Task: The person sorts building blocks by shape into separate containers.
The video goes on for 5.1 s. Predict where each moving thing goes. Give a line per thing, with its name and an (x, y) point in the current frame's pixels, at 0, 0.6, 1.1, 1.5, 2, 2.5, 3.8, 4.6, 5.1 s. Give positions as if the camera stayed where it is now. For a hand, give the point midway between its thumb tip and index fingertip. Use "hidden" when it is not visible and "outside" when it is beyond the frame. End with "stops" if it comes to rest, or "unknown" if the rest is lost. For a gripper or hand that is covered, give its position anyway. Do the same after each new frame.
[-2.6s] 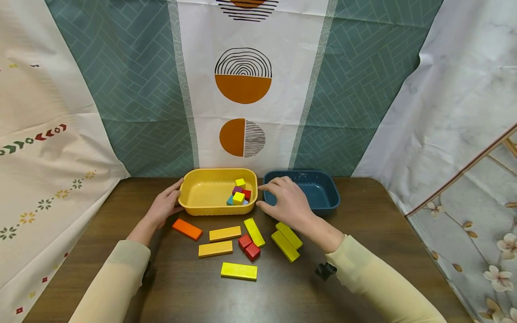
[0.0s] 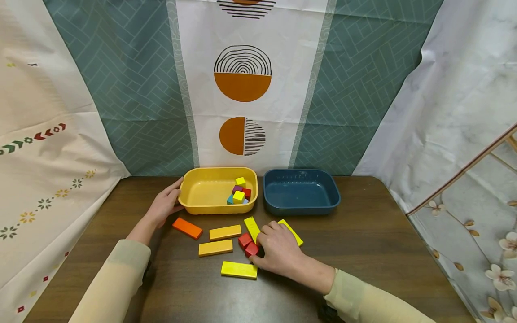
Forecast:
red cube: (252, 250) (252, 251) (253, 247) (253, 236) (253, 224) (251, 209) (241, 186) (236, 184) (229, 186)
right hand: (253, 254) (252, 254) (254, 248) (253, 238) (254, 227) (251, 211) (242, 188) (236, 185) (229, 187)

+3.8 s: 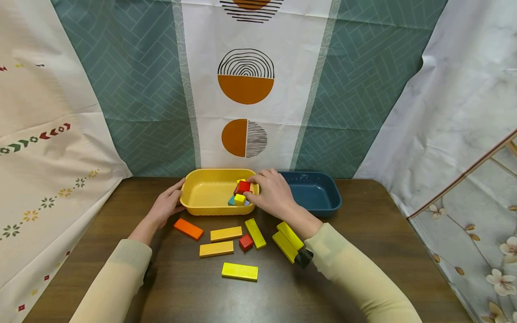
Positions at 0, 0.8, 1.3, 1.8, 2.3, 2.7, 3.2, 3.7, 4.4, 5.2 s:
red cube: (243, 188) (238, 185) (231, 187) (228, 189) (226, 191) (216, 200) stops
right hand: (244, 189) (238, 186) (231, 188) (228, 190) (226, 192) (225, 189) (232, 187) (236, 187) (247, 193) (250, 212)

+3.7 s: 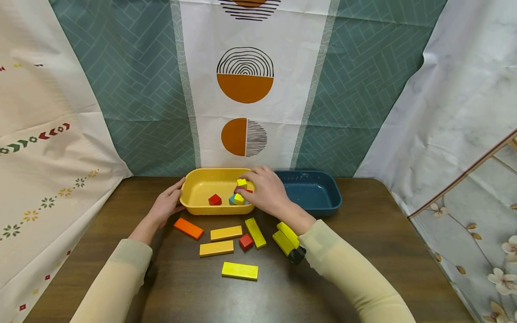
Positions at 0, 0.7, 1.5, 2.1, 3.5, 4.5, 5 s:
right hand: (235, 186) (247, 193) (250, 212) (246, 231) (244, 242) (244, 242) (245, 237)

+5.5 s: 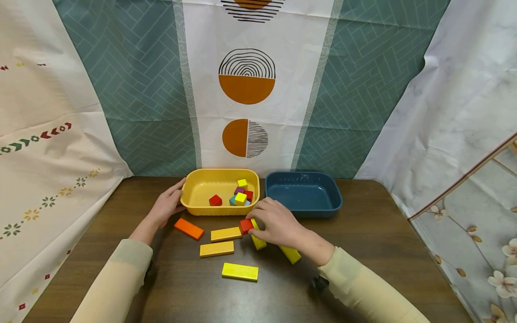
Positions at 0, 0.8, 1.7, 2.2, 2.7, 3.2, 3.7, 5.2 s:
red cube: (246, 226) (244, 205) (241, 191) (237, 187) (233, 185) (230, 186) (228, 190) (224, 202)
right hand: (246, 228) (244, 208) (241, 193) (237, 188) (233, 187) (230, 187) (227, 191) (246, 180)

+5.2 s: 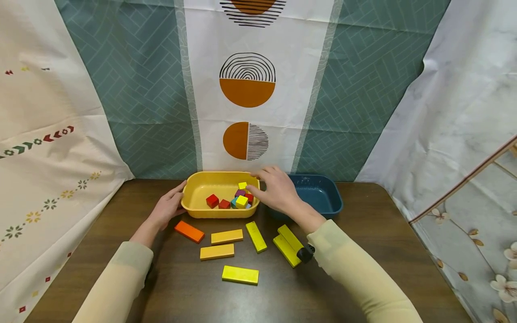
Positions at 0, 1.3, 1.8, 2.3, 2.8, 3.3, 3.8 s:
right hand: (246, 182) (326, 167) (334, 176) (336, 186) (337, 192) stops

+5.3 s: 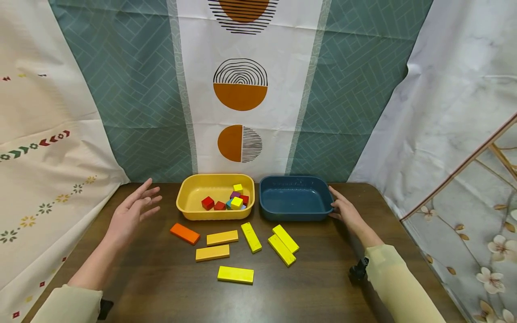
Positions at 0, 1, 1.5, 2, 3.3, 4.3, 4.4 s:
long yellow block: (236, 275) (236, 275) (236, 275) (236, 275) (236, 274) (247, 260) (251, 253)
left hand: (147, 188) (201, 227) (211, 239) (221, 255) (228, 275) (239, 263) (243, 256)

